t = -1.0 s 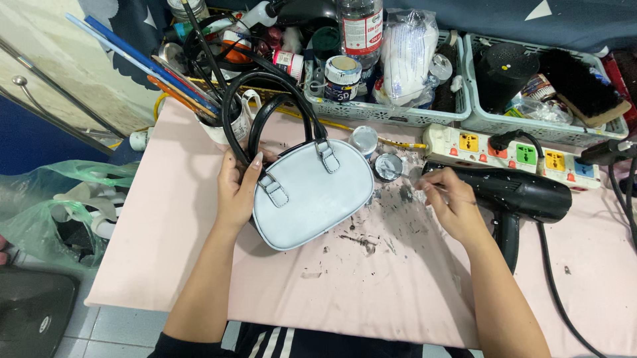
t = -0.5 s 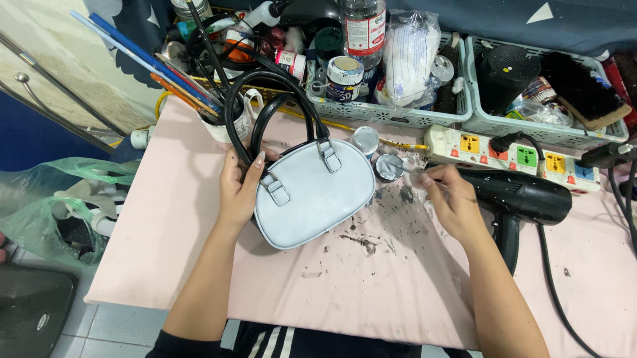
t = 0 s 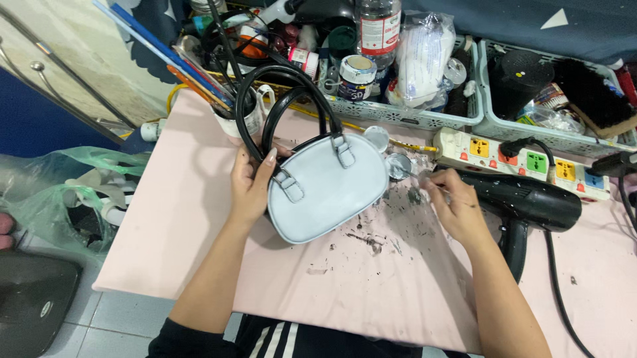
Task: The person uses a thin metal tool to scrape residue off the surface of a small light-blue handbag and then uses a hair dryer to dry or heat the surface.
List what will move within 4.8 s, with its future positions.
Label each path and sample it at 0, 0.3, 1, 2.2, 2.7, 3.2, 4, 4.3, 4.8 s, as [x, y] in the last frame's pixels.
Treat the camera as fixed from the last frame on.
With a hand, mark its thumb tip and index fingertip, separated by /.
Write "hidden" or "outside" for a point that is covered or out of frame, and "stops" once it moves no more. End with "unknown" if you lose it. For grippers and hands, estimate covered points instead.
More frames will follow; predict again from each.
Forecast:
small light-blue handbag with black handles: [325, 187] [335, 171] [329, 157] [339, 165] stops
thin metal brush-like tool: [434, 186] [440, 190] [475, 239] [371, 241] [370, 256] [379, 271] [421, 235] [387, 270] [385, 250]
left hand: [274, 153]/[272, 142] [261, 165]/[255, 150] [261, 172]/[252, 163] [274, 181]/[264, 175] stops
right hand: [429, 187]/[433, 185] [432, 184]/[434, 184] [462, 210]/[470, 214] [380, 244]/[382, 248] [371, 257]/[377, 257] [373, 253]/[376, 263] [402, 227]/[403, 227] [374, 246]/[375, 249] [384, 247]/[386, 249]

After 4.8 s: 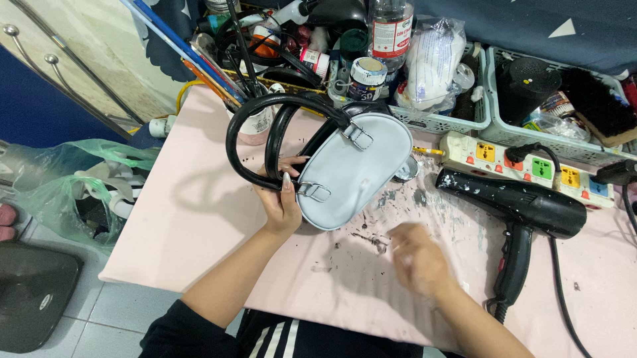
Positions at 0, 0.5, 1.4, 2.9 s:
small light-blue handbag with black handles: [353, 169] [343, 161] [346, 173] [340, 173]
thin metal brush-like tool: [396, 254] [489, 208] [482, 247] [415, 210]
left hand: [289, 178]/[281, 171] [267, 171]/[258, 157] [280, 173]/[274, 160] [272, 168]/[270, 157]
right hand: [395, 250]/[397, 253] [479, 193]/[483, 196] [453, 222]/[457, 224] [426, 236]/[417, 221]

